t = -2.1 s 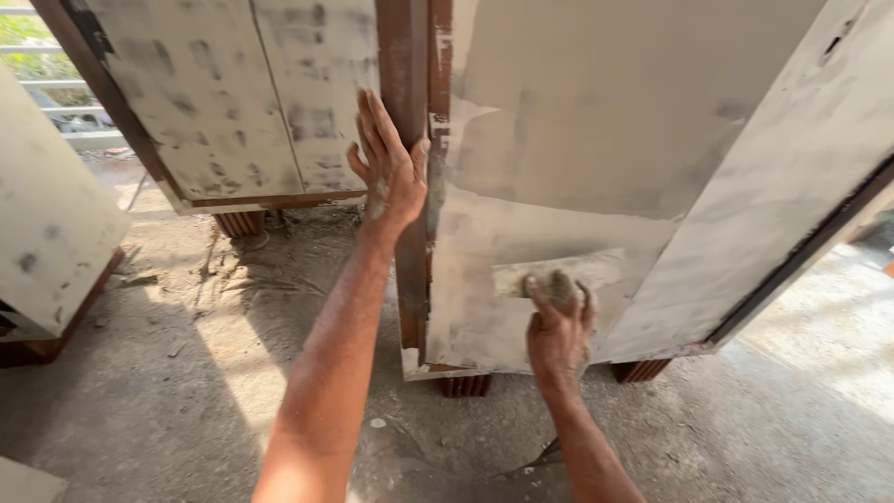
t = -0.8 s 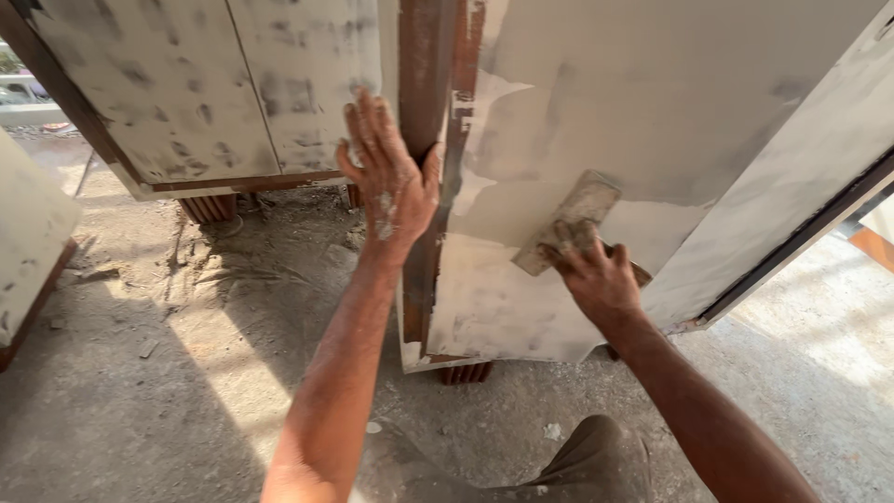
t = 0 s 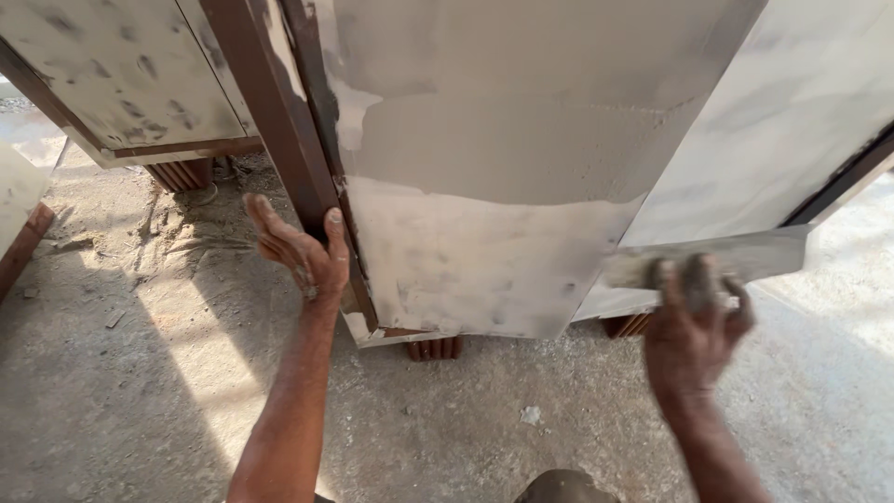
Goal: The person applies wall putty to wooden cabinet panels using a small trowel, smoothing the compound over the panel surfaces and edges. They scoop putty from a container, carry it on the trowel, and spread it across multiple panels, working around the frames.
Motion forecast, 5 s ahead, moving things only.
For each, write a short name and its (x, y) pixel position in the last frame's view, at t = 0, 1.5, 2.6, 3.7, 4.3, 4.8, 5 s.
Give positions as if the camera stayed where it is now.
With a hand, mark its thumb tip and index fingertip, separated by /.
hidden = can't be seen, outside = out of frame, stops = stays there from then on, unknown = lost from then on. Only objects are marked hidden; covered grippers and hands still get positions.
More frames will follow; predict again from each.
T-shaped metal putty trowel: (705, 260) (758, 156) (508, 279) (525, 217) (702, 232) (539, 280) (464, 208)
left hand: (332, 197)/(246, 181) (368, 228)/(268, 198) (369, 250)/(286, 196) (373, 246)/(287, 184) (344, 270)/(297, 200) (358, 244)/(312, 193) (355, 230)/(305, 185)
right hand: (667, 286)/(653, 257) (740, 234)/(718, 207) (508, 326)/(472, 283) (539, 274)/(509, 248) (711, 292)/(663, 266) (525, 323)/(499, 294) (481, 278)/(451, 256)

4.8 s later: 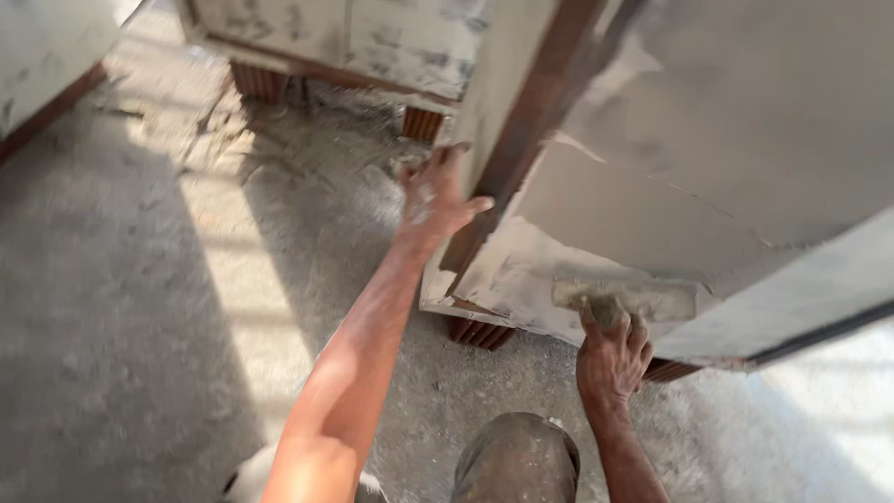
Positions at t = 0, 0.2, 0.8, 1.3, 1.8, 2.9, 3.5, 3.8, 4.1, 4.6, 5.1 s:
T-shaped metal putty trowel: (624, 299) (598, 209) (599, 192) (789, 292) (566, 310) (608, 307) (515, 256) (562, 275) (632, 308) (710, 345) (591, 349)
left hand: (489, 207)/(463, 143) (499, 193)/(470, 133) (503, 194)/(468, 134) (472, 195)/(436, 130) (469, 207)/(442, 149) (496, 200)/(464, 149) (497, 202)/(464, 156) (488, 207)/(461, 160) (471, 212)/(448, 176) (453, 213)/(435, 183) (467, 210)/(441, 200)
right hand: (595, 335)/(579, 300) (589, 279)/(564, 249) (589, 257)/(573, 230) (772, 354)/(741, 318) (544, 336)/(539, 306) (591, 359)/(579, 317) (516, 299)/(500, 271) (558, 324)/(539, 291) (627, 352)/(602, 316) (708, 384)/(676, 351) (560, 376)/(553, 342)

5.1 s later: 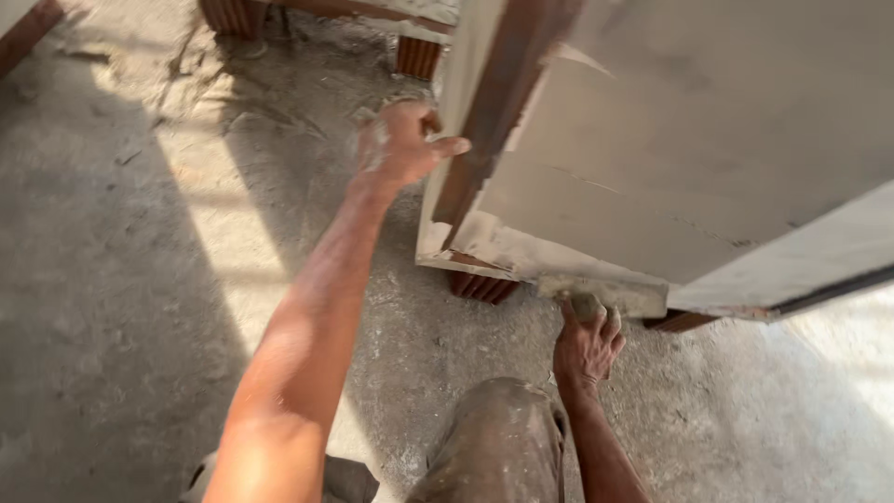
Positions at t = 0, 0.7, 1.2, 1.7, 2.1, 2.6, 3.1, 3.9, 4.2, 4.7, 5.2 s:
T-shaped metal putty trowel: (602, 296) (526, 176) (600, 210) (735, 272) (620, 317) (537, 262) (567, 265) (530, 225) (509, 220) (540, 228) (513, 220)
left hand: (464, 147)/(435, 137) (486, 137)/(452, 127) (477, 139)/(445, 124) (473, 152)/(439, 144) (467, 153)/(437, 148) (396, 183)/(377, 179) (424, 171)/(401, 167) (393, 213)/(366, 196) (379, 211)/(358, 199) (383, 216)/(362, 210) (382, 214)/(364, 209)
right hand: (569, 324)/(563, 290) (516, 236)/(510, 210) (592, 270)/(576, 243) (719, 332)/(693, 295) (597, 346)/(589, 315) (500, 270)/(505, 238) (549, 309)/(532, 270) (533, 283)/(517, 253) (509, 270)/(500, 246) (565, 287)/(536, 264) (512, 273)/(498, 249)

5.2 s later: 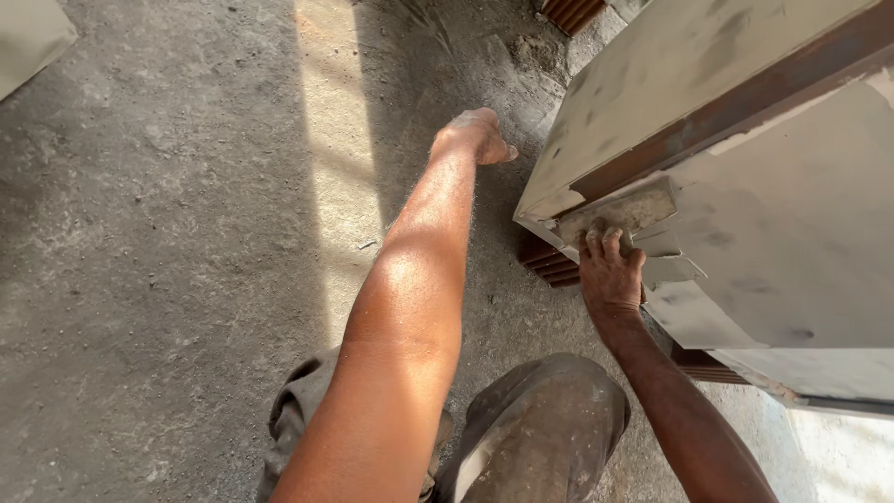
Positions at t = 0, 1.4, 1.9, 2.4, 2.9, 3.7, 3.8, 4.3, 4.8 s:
T-shaped metal putty trowel: (616, 215) (627, 216) (675, 287) (629, 210) (630, 250) (626, 241) (634, 254) (672, 323) (657, 328)
left hand: (521, 157)/(498, 144) (497, 149)/(472, 132) (497, 147)/(473, 129) (508, 149)/(484, 130) (514, 152)/(489, 133) (509, 155)/(484, 139) (507, 155)/(483, 141) (490, 154)/(471, 144) (568, 158)/(546, 150)
right hand: (589, 264)/(587, 236) (614, 267)/(597, 232) (653, 334)/(639, 298) (602, 254)/(596, 224) (603, 295)/(598, 257) (605, 290)/(600, 261) (610, 304)/(605, 274) (637, 364)/(637, 325) (615, 327)/(639, 305)

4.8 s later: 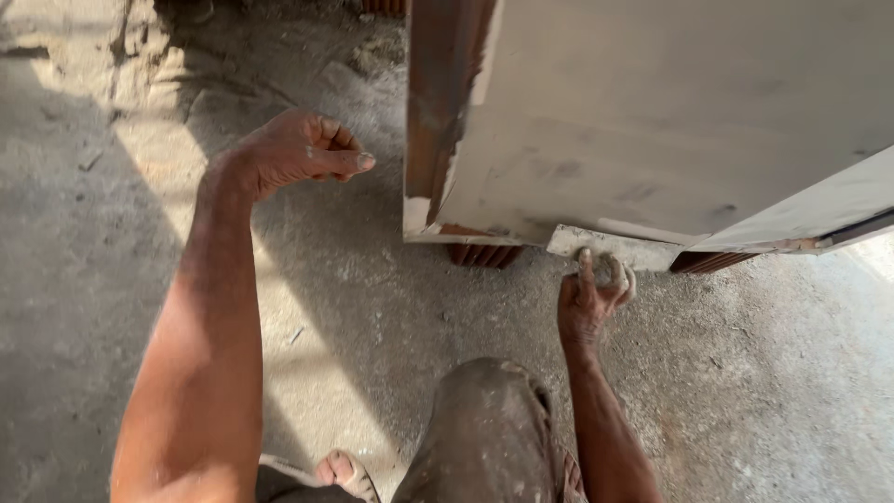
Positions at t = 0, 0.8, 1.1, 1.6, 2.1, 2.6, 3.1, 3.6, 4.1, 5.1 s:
T-shaped metal putty trowel: (613, 251) (590, 300) (572, 256) (620, 259) (619, 258) (511, 239) (633, 277) (548, 246) (595, 350) (477, 195)
left hand: (375, 167)/(361, 169) (522, 272)/(512, 244) (527, 275)/(519, 245) (534, 279)/(531, 244) (489, 252)/(485, 221) (472, 249)/(468, 219) (467, 214)/(465, 186) (452, 214)/(455, 191) (463, 183)/(470, 146) (470, 72)/(455, 10)
right hand: (576, 271)/(580, 240) (562, 301)/(595, 285) (546, 280)/(584, 258) (584, 275)/(617, 262) (575, 267)/(602, 255) (473, 251)/(503, 227) (600, 290)/(624, 278) (518, 266)/(543, 245) (612, 347)/(618, 335) (488, 262)/(483, 240)

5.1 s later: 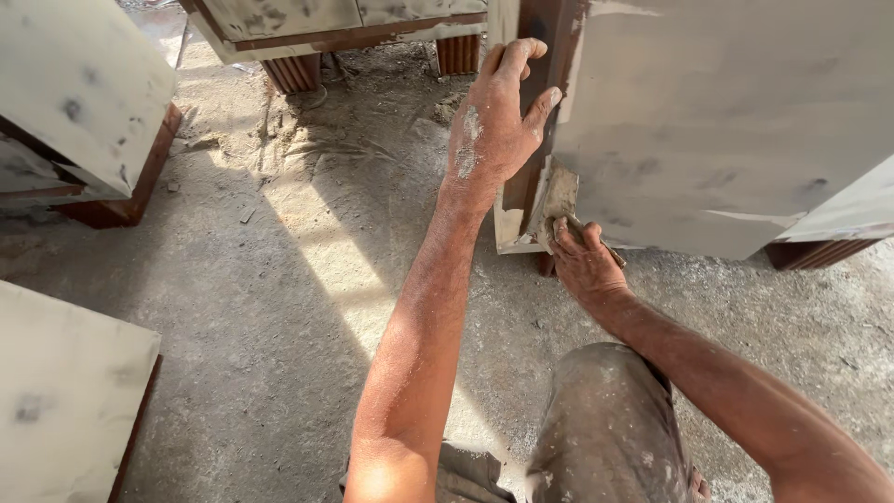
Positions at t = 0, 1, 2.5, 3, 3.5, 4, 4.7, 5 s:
T-shaped metal putty trowel: (560, 207) (556, 203) (592, 182) (555, 138) (510, 164) (501, 203) (511, 213) (521, 208)
left hand: (556, 95)/(541, 50) (528, 101)/(508, 57) (511, 131)/(482, 129) (576, 205)/(583, 190) (523, 202)/(535, 189) (499, 244)/(514, 234) (511, 257)/(523, 254) (521, 252)/(532, 246)
right hand: (577, 266)/(570, 247) (583, 260)/(571, 244) (638, 232)/(609, 168) (586, 179)/(593, 126) (581, 184)/(608, 120) (525, 277)/(527, 248) (516, 286)/(518, 255) (527, 289)/(522, 272)

